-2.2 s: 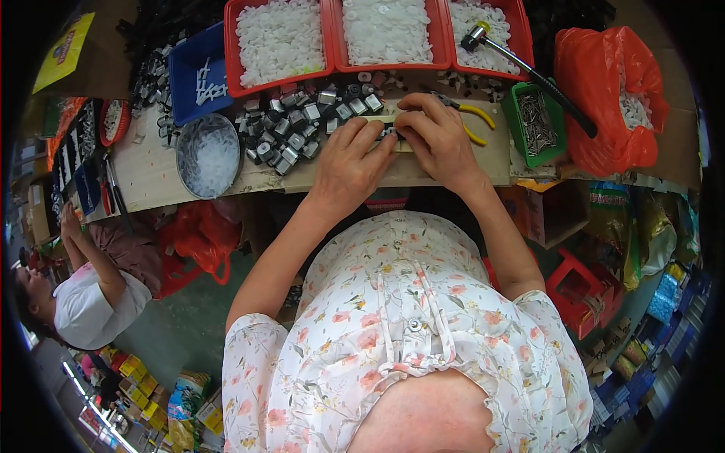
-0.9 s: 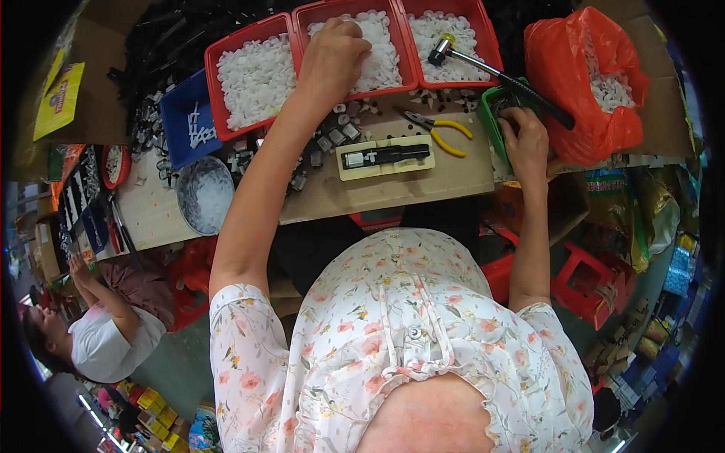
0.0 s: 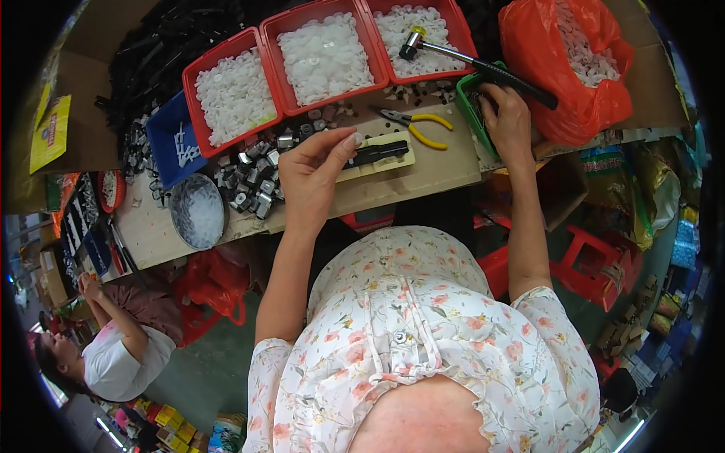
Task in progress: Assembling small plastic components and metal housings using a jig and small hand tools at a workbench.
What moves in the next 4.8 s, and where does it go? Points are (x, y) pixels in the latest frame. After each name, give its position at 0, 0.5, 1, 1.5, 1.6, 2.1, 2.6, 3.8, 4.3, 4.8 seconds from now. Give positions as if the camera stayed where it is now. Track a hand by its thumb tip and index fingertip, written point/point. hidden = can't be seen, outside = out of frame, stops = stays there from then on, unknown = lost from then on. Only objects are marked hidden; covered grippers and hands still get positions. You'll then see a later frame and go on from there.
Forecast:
white plastic gear: (358, 138) (378, 147) (385, 149) (378, 158) (379, 158) (372, 157) (368, 166) (355, 158) hidden hidden
thin metal pin: hidden (437, 128) (389, 150) (381, 157) (382, 156) (375, 157) (370, 166) hidden hidden hidden
left hand: (353, 140)/(352, 130) (373, 152)/(372, 139) (380, 160)/(378, 144) (374, 165)/(374, 158) (374, 164)/(375, 157) (365, 163)/(368, 157) (372, 180)/(362, 155) (353, 189)/(357, 166) (349, 185)/(360, 165) (378, 122)/(378, 108)
right hand: (485, 97)/(485, 87) (447, 134)/(445, 125) (399, 160)/(396, 152) (387, 160)/(386, 152) (387, 158)/(386, 148) (382, 162)/(379, 151) (379, 168)/(375, 160) (372, 160)/(371, 154) (374, 160)/(370, 153) (487, 107)/(488, 97)

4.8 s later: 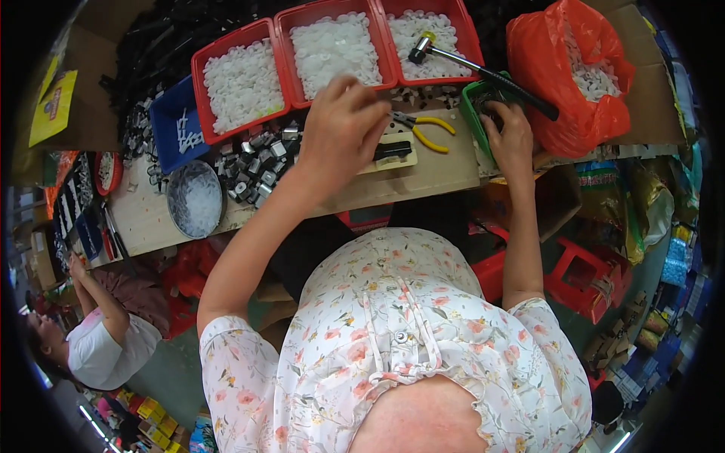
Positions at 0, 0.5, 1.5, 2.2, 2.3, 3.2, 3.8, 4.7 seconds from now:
small white plastic gear: hidden hidden (415, 113) (406, 128) (405, 130) (368, 153) (370, 150) hidden
thin metal pin: hidden hidden (423, 115) (411, 129) (409, 131) (370, 152) hidden hidden
left hand: (384, 121)/(385, 107) (403, 50)/(405, 50) (404, 113)/(402, 111) (391, 127)/(396, 128) (393, 134)/(395, 127) (365, 171)/(358, 149) (367, 178)/(368, 161) (362, 179)/(365, 158)
right hand: (490, 114)/(492, 105) (485, 113)/(487, 107) (433, 117)/(433, 111) (415, 133)/(417, 123) (415, 136)/(417, 126) (382, 156)/(380, 148) (382, 155)/(379, 146) (596, 84)/(592, 71)

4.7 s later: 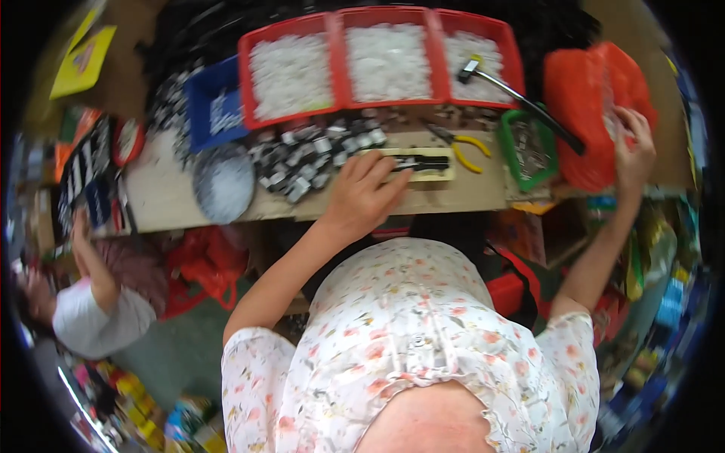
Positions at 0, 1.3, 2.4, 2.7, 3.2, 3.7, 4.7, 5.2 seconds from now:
long white plastic arm: hidden hidden (456, 137) (404, 147) (401, 155) (425, 164) (438, 169) (431, 163)
thin white plastic shaft: hidden (200, 115) (280, 154) (365, 147) (380, 153) (406, 161) (418, 165) (408, 161)
left hand: (394, 187)/(401, 168) (197, 122)/(194, 119) (277, 162)/(275, 154) (353, 153)/(352, 144) (376, 154)/(376, 144) (395, 160)/(400, 151) (406, 167)/(412, 157) (399, 168)/(400, 153)
right hand: (616, 121)/(614, 108) (624, 108)/(626, 105) (480, 137)/(476, 121) (421, 154)/(420, 137) (423, 167)/(419, 149) (436, 180)/(436, 155) (448, 186)/(446, 163) (451, 178)/(448, 158)

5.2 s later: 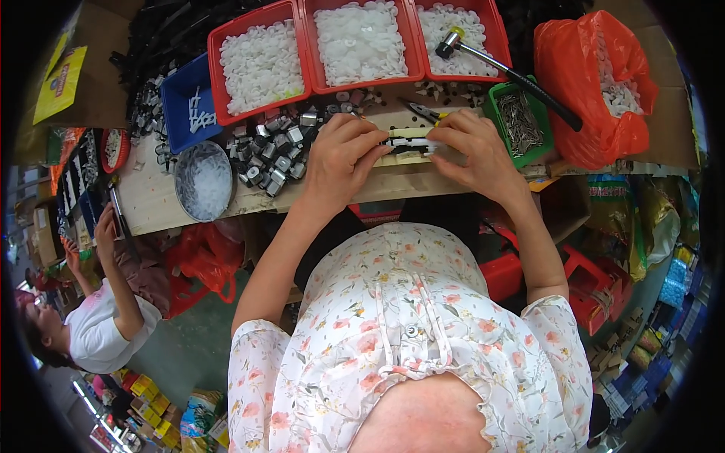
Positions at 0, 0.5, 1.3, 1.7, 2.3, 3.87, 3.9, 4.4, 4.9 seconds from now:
small mallet with black handle: (510, 72) (510, 72) (510, 72) (510, 72) (510, 72) (511, 70) (512, 71) (516, 131) (475, 175)
black plastic housing cover: hidden hidden hidden outside (401, 86) (399, 142) stops
left hand: (383, 149)/(383, 133) (395, 152)/(397, 141) (397, 152)/(395, 141) (392, 143)/(389, 131) (362, 79)/(365, 66) (382, 160)/(388, 144) stops
right hand: (440, 158)/(437, 137) (430, 155)/(428, 135) outside outside (445, 109)/(441, 89) (507, 75)/(509, 62) (507, 72)/(509, 59) (510, 127)/(509, 107) (475, 175)/(469, 147)

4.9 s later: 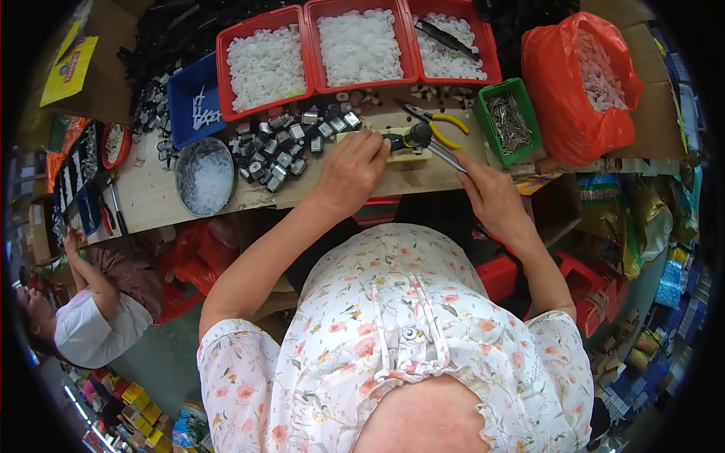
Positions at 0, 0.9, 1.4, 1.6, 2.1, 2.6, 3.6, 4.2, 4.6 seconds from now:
small mallet with black handle: (467, 171) (445, 150) (453, 173) (455, 176) (510, 167) (498, 80) stops
yellow-handled pliers: (432, 120) (432, 120) (432, 120) (432, 120) (432, 120) (432, 120) (448, 119) (437, 126) (438, 156)
black plastic housing with motor: (392, 144) (392, 144) (392, 144) (392, 144) (392, 144) (394, 143) (339, 114) (366, 130) (379, 151)
black plastic housing cover: (392, 140) (384, 142) (384, 142) (384, 142) (384, 142) (394, 141) (337, 111) (367, 128) (380, 149)
left hand: (381, 157)/(386, 142) (385, 184)/(388, 159) (368, 176)/(372, 157) (378, 168)/(381, 146) (382, 167)/(383, 147) (386, 154)/(391, 132) (369, 87)/(361, 114) (378, 123)/(382, 126) (396, 151)/(389, 164)
right hand: (466, 173)/(460, 146) (436, 156)/(425, 129) (451, 172)/(443, 151) (457, 179)/(451, 156) (495, 174)/(497, 152) (492, 79)/(493, 68) (457, 135)/(456, 125) (458, 147)/(445, 131) (449, 163)/(446, 158)

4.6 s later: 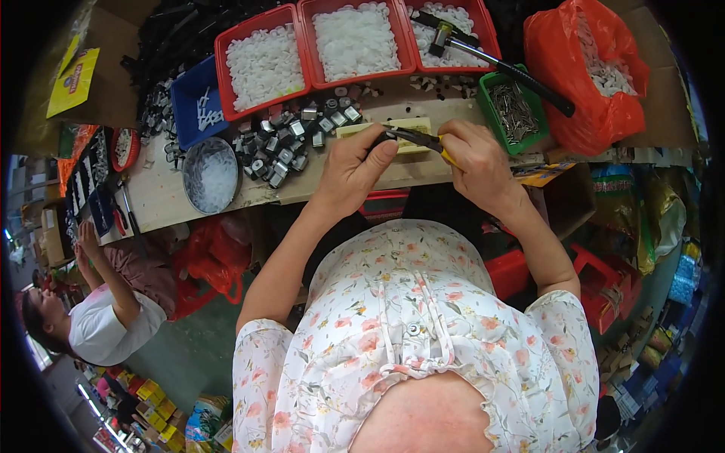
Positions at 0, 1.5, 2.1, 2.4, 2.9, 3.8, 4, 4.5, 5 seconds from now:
yellow-handled pliers: (439, 146) (432, 110) (427, 104) stops
black plastic housing half: hidden hidden (377, 41) (386, 109) (389, 132) (381, 136) (381, 136) (368, 136) (375, 137)
small silver motor: hidden hidden hidden hidden hidden (282, 189) (291, 185) (343, 161) (358, 138)
left hand: (394, 142)/(390, 155) outside (363, 53)/(360, 48) (335, 119)/(332, 106) (284, 187)/(277, 177) (285, 195)/(282, 182) (283, 187)/(290, 171) (346, 169)/(345, 140) (354, 147)/(356, 125)
right hand: (452, 153)/(449, 147) (452, 132)/(441, 100) (421, 85)/(414, 48) (410, 120)/(400, 97) (417, 149)/(396, 127) (407, 159)/(387, 133) (406, 159)/(386, 133) (375, 167)/(350, 146) (386, 146)/(378, 125)

